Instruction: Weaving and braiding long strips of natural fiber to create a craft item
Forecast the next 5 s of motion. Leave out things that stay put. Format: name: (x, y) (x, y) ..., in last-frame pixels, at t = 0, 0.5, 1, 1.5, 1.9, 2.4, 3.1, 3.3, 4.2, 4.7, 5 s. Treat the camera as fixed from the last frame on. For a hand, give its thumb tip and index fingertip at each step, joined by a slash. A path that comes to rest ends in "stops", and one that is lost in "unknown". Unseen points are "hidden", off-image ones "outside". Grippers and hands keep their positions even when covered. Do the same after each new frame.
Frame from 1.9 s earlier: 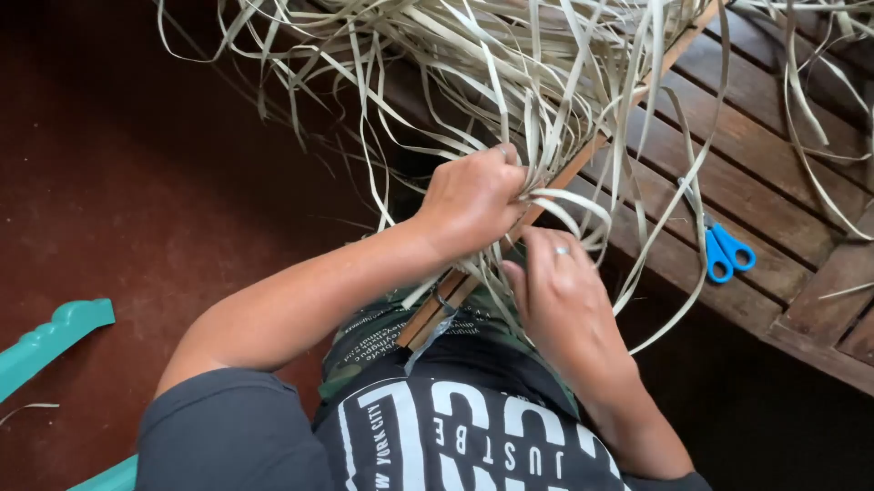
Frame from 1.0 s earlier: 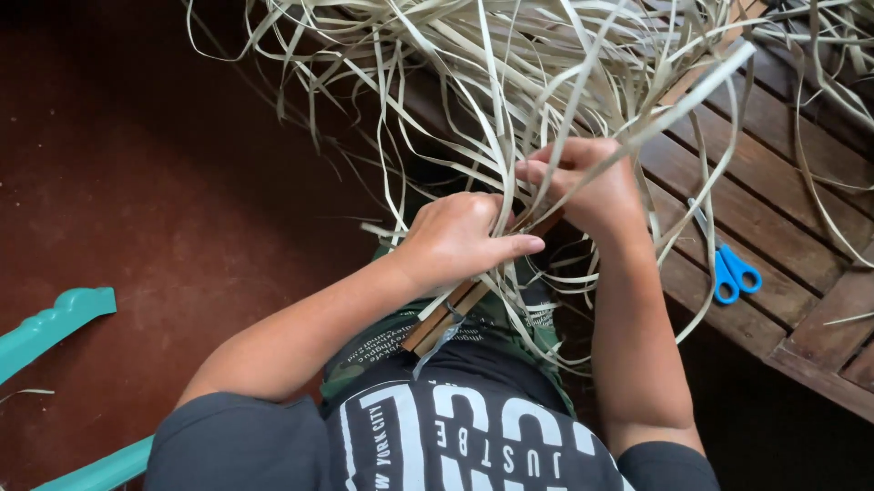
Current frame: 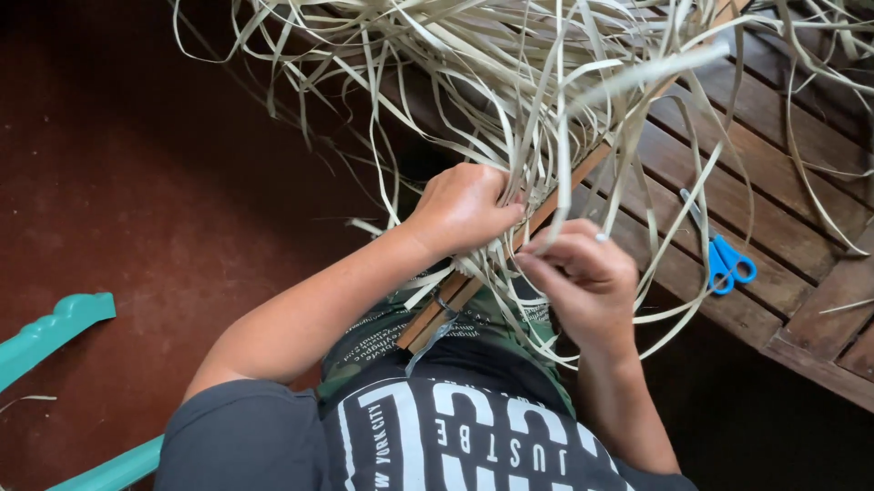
left hand: (525, 211)/(487, 223) (515, 214)/(468, 214) (500, 210)/(477, 219) (502, 206)/(492, 220) (513, 211)/(491, 217) (516, 215)/(494, 225) (519, 213)/(493, 222) (527, 215)/(497, 222) (531, 183)/(511, 193) (546, 199)/(501, 155) (478, 259)/(475, 233)
right hand: (511, 260)/(523, 248) (527, 239)/(510, 233) (504, 197)/(510, 185) (505, 248)/(507, 239) (568, 226)/(580, 230) (513, 247)/(515, 248) (542, 199)/(557, 182) (543, 201)/(556, 206) (536, 276)/(532, 237) (559, 249)/(553, 219) (523, 228)/(513, 209)

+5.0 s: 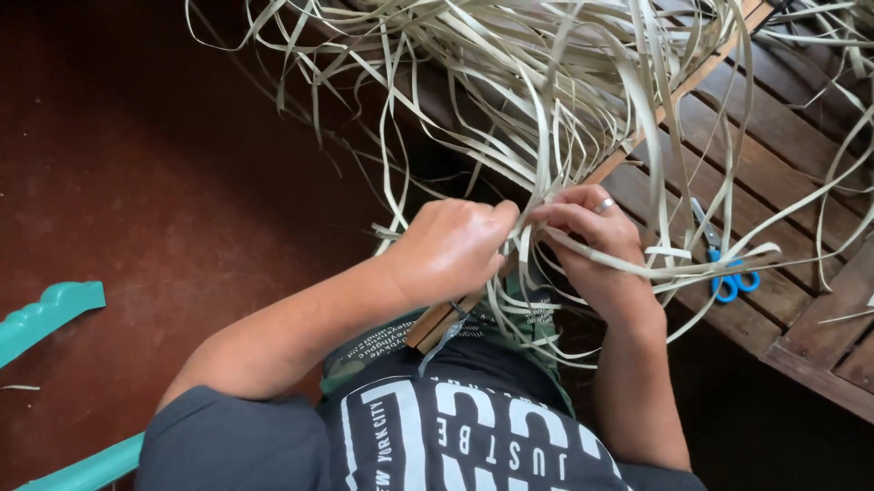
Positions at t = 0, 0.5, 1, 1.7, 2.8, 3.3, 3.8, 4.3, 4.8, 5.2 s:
pale fiber strips clamped in a wooden stick: (553, 147) (557, 152) (557, 154) (552, 154) (565, 155) (565, 155) (556, 165) stops
left hand: (495, 257)/(494, 232) (493, 259)/(504, 242) (493, 273)/(496, 247) (533, 232)/(557, 237) (522, 223)/(534, 231) (562, 283)/(562, 285) (28, 138)/(45, 126) (460, 248)/(466, 242) (477, 259)/(474, 245) (518, 255)/(547, 260)
right hand: (541, 229)/(533, 210) (543, 225)/(539, 218) (545, 229)/(536, 223) (557, 235)/(558, 218) (552, 230)/(557, 207) (521, 235)/(522, 226) (524, 231)/(522, 222) (515, 291)/(518, 269) (515, 282)/(525, 258) (521, 285)/(520, 284)

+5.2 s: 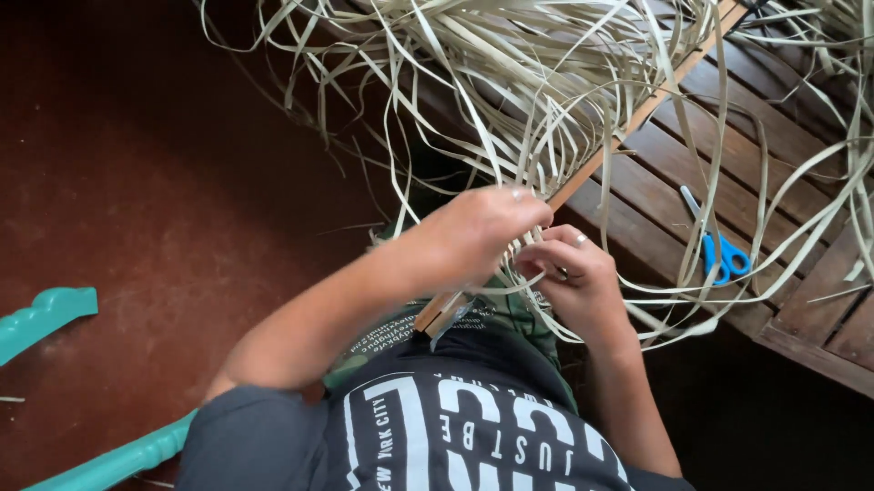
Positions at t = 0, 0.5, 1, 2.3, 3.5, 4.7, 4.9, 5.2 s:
pale fiber strips clamped in a wooden stick: (549, 147) (555, 146) (559, 147) (568, 126) (552, 135) (547, 152) stops
left hand: (521, 229)/(548, 233) (509, 227)/(510, 240) (534, 225)/(523, 234) (552, 200)/(534, 197) (552, 259)/(553, 238) (510, 236)/(487, 240) (504, 233)/(494, 234) (496, 245)/(482, 249)
right hand: (522, 265)/(522, 262) (692, 377)/(678, 359) (832, 431)/(825, 405) (588, 206)/(580, 201) (535, 192)/(527, 205) (517, 220)/(515, 213) (517, 229)/(521, 218) (521, 211)/(534, 208)

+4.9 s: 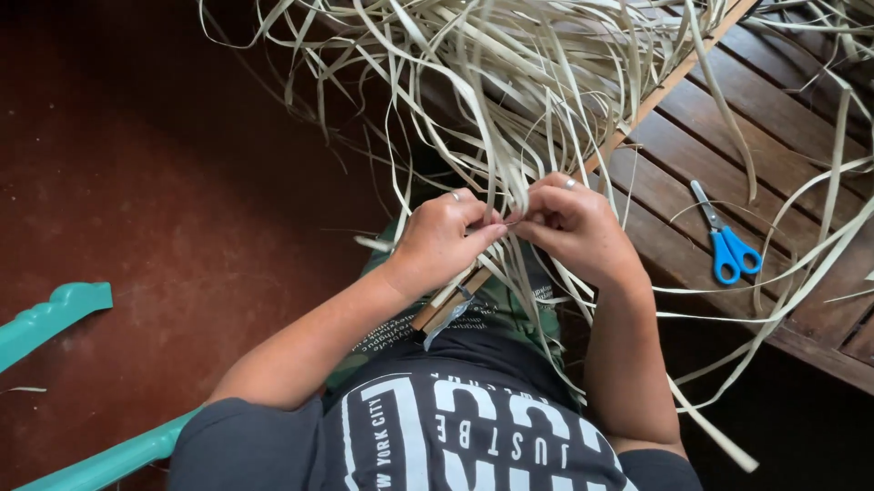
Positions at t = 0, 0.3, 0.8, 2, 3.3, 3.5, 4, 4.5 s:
pale fiber strips clamped in a wooden stick: (546, 147) (543, 147) (541, 151) (550, 147) (543, 158) (539, 158) (536, 158) (528, 155)
left hand: (502, 230)/(492, 231) (494, 242)/(480, 246) (490, 248)/(485, 252) (486, 240)/(481, 246) (497, 240)/(493, 238) stops
right hand: (515, 227)/(519, 215) (520, 207)/(533, 205) (497, 236)/(503, 225) (657, 228)/(711, 227) (492, 305)/(509, 253) (519, 295)/(530, 254) (507, 298)/(530, 240) (515, 249)/(524, 227)

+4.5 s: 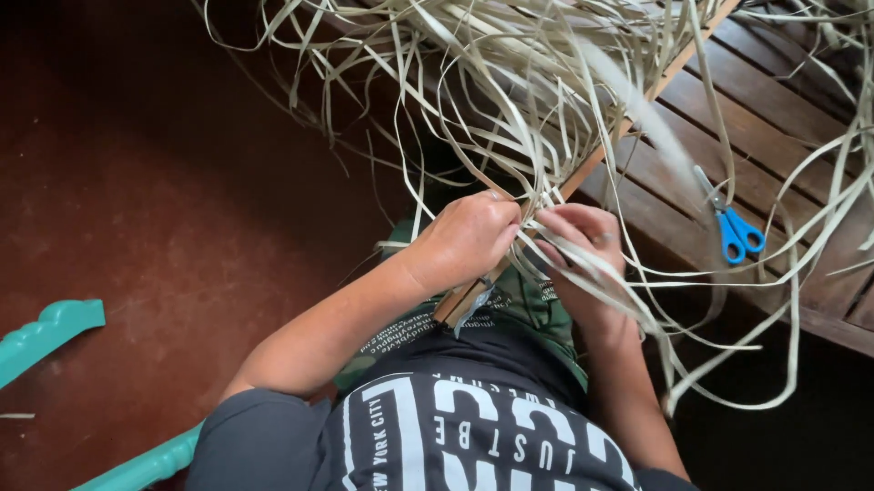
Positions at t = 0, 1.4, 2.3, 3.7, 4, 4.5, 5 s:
pale fiber strips clamped in a wooden stick: (544, 143) (559, 132) stops
left hand: (514, 227)/(510, 232) (509, 227)/(519, 223) (511, 228)/(517, 223) (523, 219)/(521, 219) (524, 212)/(525, 212) (527, 212)/(532, 208) (535, 209)/(538, 210)
right hand: (535, 236)/(544, 214) (527, 214)/(528, 211) (533, 212)/(540, 206) (536, 257)/(547, 246) (654, 218)/(696, 171) (586, 359)/(575, 333) (522, 212)/(542, 208)

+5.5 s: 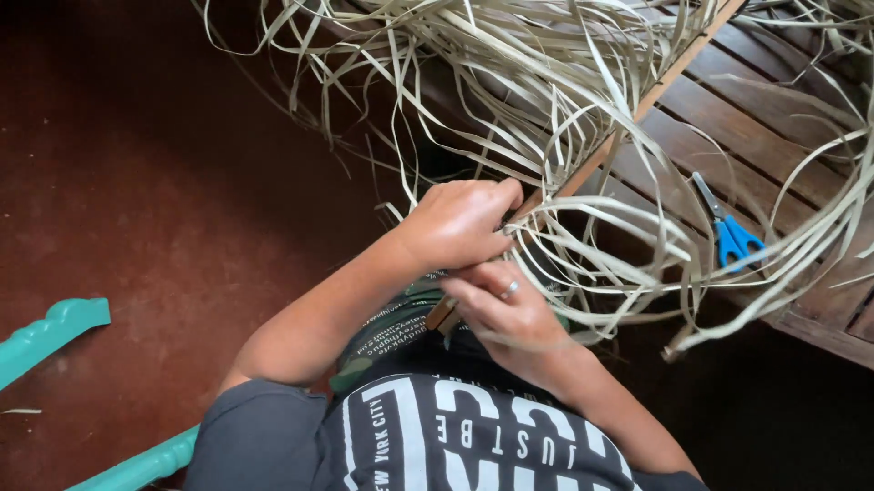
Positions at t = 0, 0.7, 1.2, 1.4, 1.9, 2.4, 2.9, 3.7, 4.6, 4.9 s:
left hand: (509, 242)/(507, 218) (487, 227)/(486, 232) (493, 231)/(491, 229) (500, 222)/(486, 228) (496, 222)/(489, 233) (496, 225)/(480, 241) (499, 228)/(495, 234) (503, 232)/(495, 240) (509, 230)/(507, 231) (511, 222)/(514, 222)
right hand: (458, 305)/(446, 286) (521, 229)/(522, 224) (493, 299)/(500, 241) (505, 291)/(515, 264) (527, 288)/(551, 228) (623, 270)/(620, 254) (545, 247)/(543, 223) (511, 246)/(512, 241) (517, 218)/(526, 206) (522, 244)/(520, 241)

